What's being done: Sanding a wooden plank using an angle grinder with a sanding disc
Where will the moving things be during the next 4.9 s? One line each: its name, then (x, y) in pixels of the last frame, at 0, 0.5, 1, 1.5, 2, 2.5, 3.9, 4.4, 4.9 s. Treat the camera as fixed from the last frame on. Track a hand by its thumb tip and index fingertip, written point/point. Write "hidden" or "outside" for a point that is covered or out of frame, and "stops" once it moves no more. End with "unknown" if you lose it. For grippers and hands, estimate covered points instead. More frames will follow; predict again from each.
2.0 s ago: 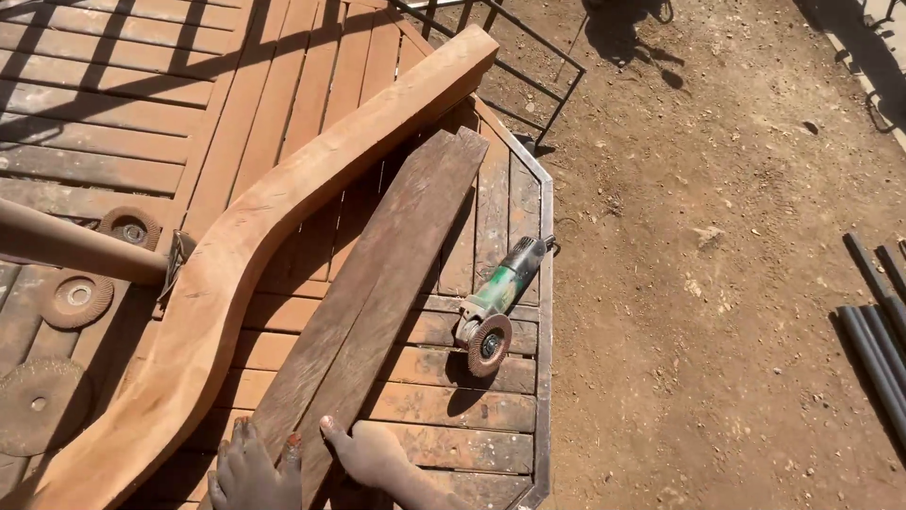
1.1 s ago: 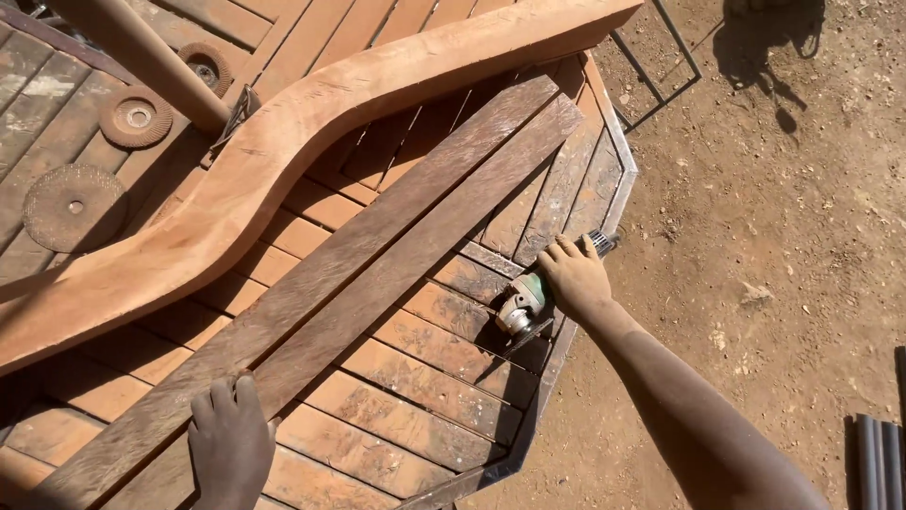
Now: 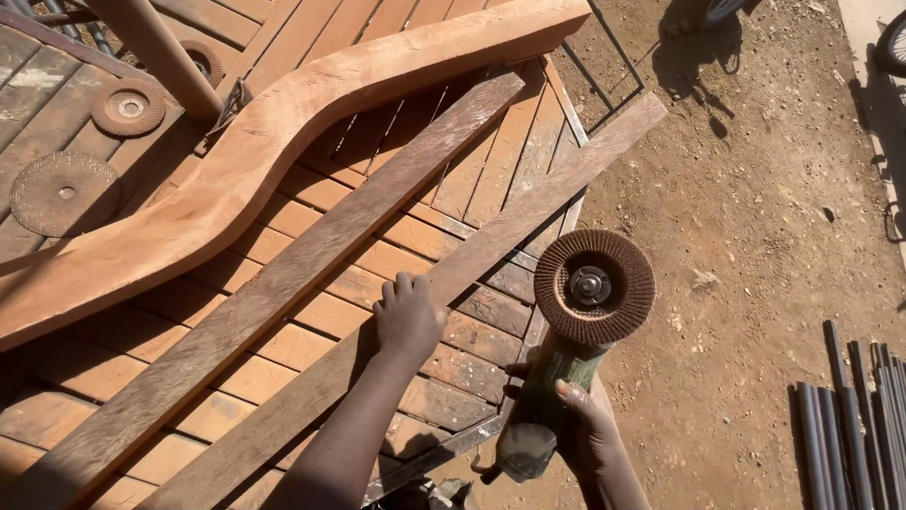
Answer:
green angle grinder with sanding disc: (563, 361) (367, 459) outside outside outside outside outside outside outside
long straight wooden plank: (379, 340) (286, 422) (286, 422) (286, 422) (296, 459) (386, 422) (397, 423) (406, 411) (402, 407)
left hand: (446, 315)/(429, 292) outside outside outside outside outside outside outside outside
right hand: (559, 386)/(539, 348) (399, 407)/(369, 400) outside outside outside outside outside outside outside

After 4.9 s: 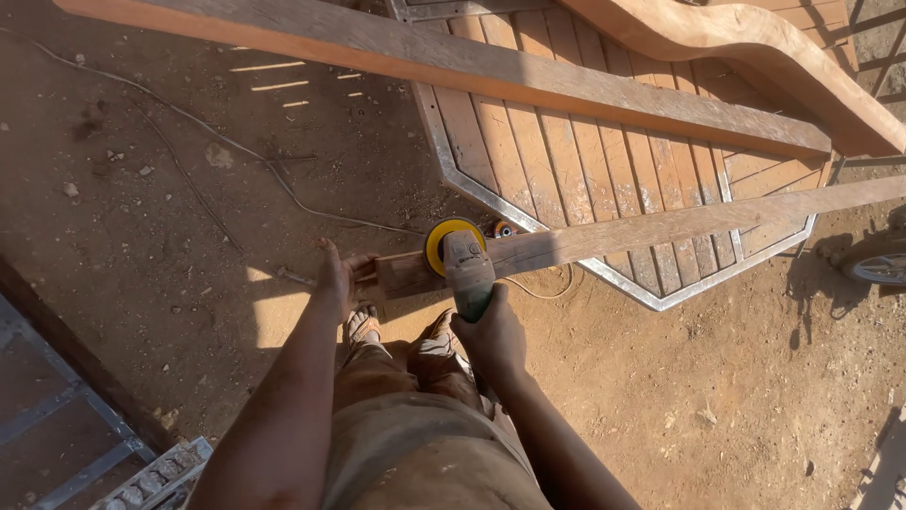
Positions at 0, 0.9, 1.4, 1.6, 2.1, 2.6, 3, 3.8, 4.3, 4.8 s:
green angle grinder with sanding disc: (471, 290) (466, 308) (562, 323) (485, 317) (564, 322) (501, 316) (508, 308) (445, 299) (435, 325) (494, 311)
right hand: (455, 323)/(485, 298) (457, 347)/(488, 320) (535, 334)/(571, 325) (474, 352)/(506, 327) (535, 335)/(571, 324) (490, 351)/(522, 329) (492, 337)/(525, 318) (437, 340)/(467, 305) (434, 365)/(464, 325) (486, 353)/(516, 326)

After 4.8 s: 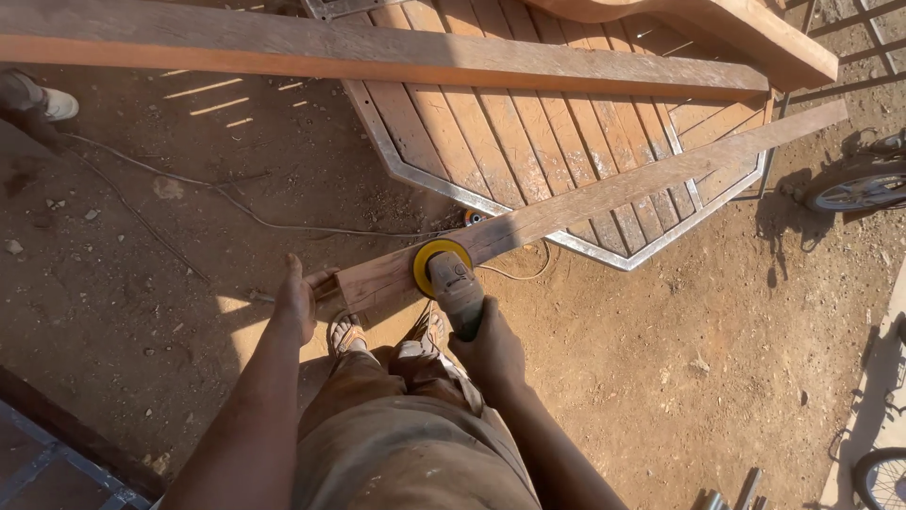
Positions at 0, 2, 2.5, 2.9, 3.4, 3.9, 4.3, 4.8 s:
green angle grinder with sanding disc: (459, 300) (602, 238) (606, 231) (578, 244) (659, 229) (527, 265) (655, 239) (599, 264)
long straight wooden plank: (597, 197) (624, 192) (624, 192) (624, 192) (634, 193) (639, 194) (644, 192) (632, 199)
left hand: (285, 257)/(342, 273) (659, 154)/(652, 157) unknown
right hand: (457, 343)/(483, 312) (588, 266)/(615, 254) (591, 258)/(603, 248) (558, 287)/(582, 262) (639, 241)/(667, 230) (542, 294)/(553, 256) (632, 254)/(660, 241) (595, 285)/(613, 274)

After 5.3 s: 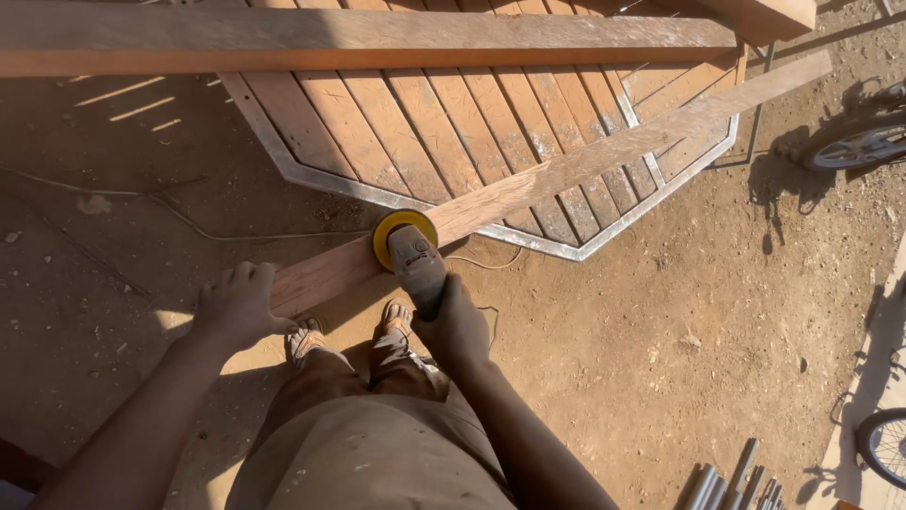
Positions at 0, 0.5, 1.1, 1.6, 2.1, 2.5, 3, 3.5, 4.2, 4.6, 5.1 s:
green angle grinder with sanding disc: (422, 279) (512, 267) (487, 289) (327, 313) (428, 266) (284, 301) (333, 286) (300, 320) (330, 325) (408, 281) (519, 212)
long straight wooden plank: (563, 171) (552, 172) (553, 173) (532, 182) (536, 173) (524, 183) (532, 179) (530, 178) (526, 179) (534, 181) (553, 169)
left hand: (295, 322)/(265, 274) (266, 333)/(241, 284) (266, 341)/(238, 292) (175, 270)/(227, 283) (138, 286)/(213, 283) (136, 292)/(219, 286) (129, 292)/(218, 287) (124, 292)/(211, 289) (121, 289)/(211, 287) (246, 267)/(247, 272) (358, 271)/(325, 234)
right hand: (421, 314)/(447, 282) (481, 284)/(519, 271) (461, 317)/(497, 300) (333, 351)/(361, 301) (402, 292)/(443, 266) (295, 347)/(323, 294) (318, 325)/(356, 288) (295, 374)/(327, 320) (335, 377)/(362, 326) (395, 327)/(430, 295) (511, 250)/(536, 229)

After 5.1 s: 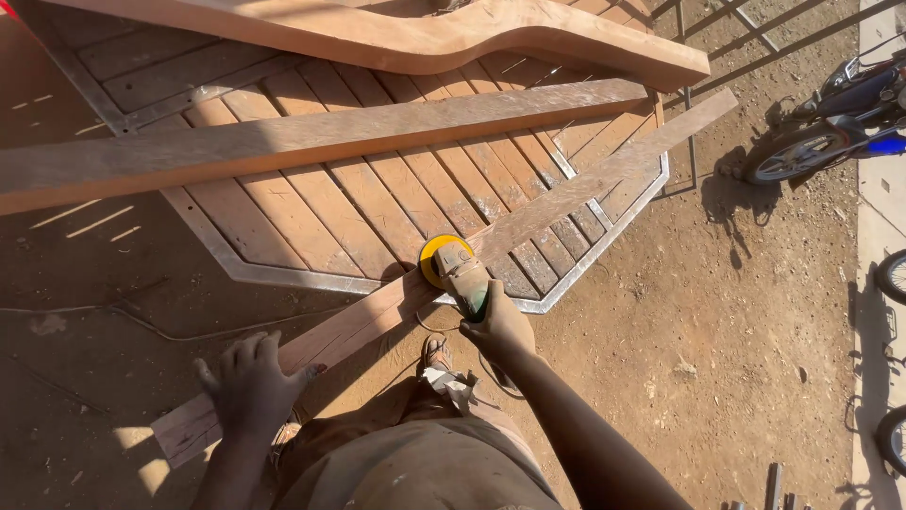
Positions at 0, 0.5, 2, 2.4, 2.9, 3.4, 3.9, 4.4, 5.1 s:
green angle grinder with sanding disc: (466, 286) (635, 195) (563, 238) (630, 220) (571, 244) (551, 246) (567, 253) (450, 324) (457, 296)
long straight wooden plank: (503, 234) (524, 224) (509, 226) (515, 226) (512, 233) (522, 222) (507, 234) (504, 234) (487, 242)
left hand: (314, 368)/(276, 336) (386, 332)/(362, 301) (388, 337)/(355, 305) (385, 335)/(353, 305) (387, 335)/(352, 304) (388, 312)/(373, 297) (333, 376)/(303, 336) stops
right hand: (463, 324)/(486, 299) (620, 209)/(640, 199) (580, 268)/(583, 248) (618, 241)/(636, 230) (577, 273)/(589, 248) (554, 281)/(568, 251) (556, 280)/(576, 266) (466, 352)/(474, 322) (478, 331)/(480, 305)

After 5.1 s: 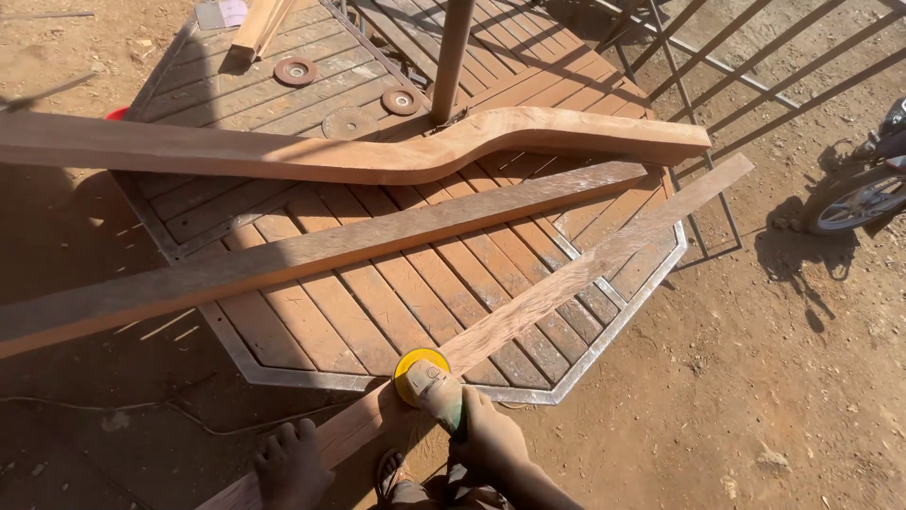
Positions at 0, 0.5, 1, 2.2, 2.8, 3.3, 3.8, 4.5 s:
green angle grinder with sanding disc: (443, 398) (559, 328) (536, 369) (550, 367) (599, 402) (590, 364) (581, 332) (717, 251)
long straight wooden plank: (488, 334) (484, 337) (500, 329) (480, 340) (497, 328) (503, 324) (505, 322) (514, 317)
left hand: (336, 477)/(307, 438) (295, 421)/(299, 441) (506, 433)/(491, 392) (391, 429)/(368, 408) (422, 411)/(401, 406) (448, 367)/(430, 369) (445, 373)/(430, 374) (444, 382)/(422, 380)
right hand: (464, 436)/(467, 407) (539, 347)/(565, 330) (537, 352)/(522, 359) (545, 404)/(570, 372) (595, 437)/(613, 405) (600, 398)/(603, 361) (598, 368)/(599, 330) (701, 262)/(722, 259)

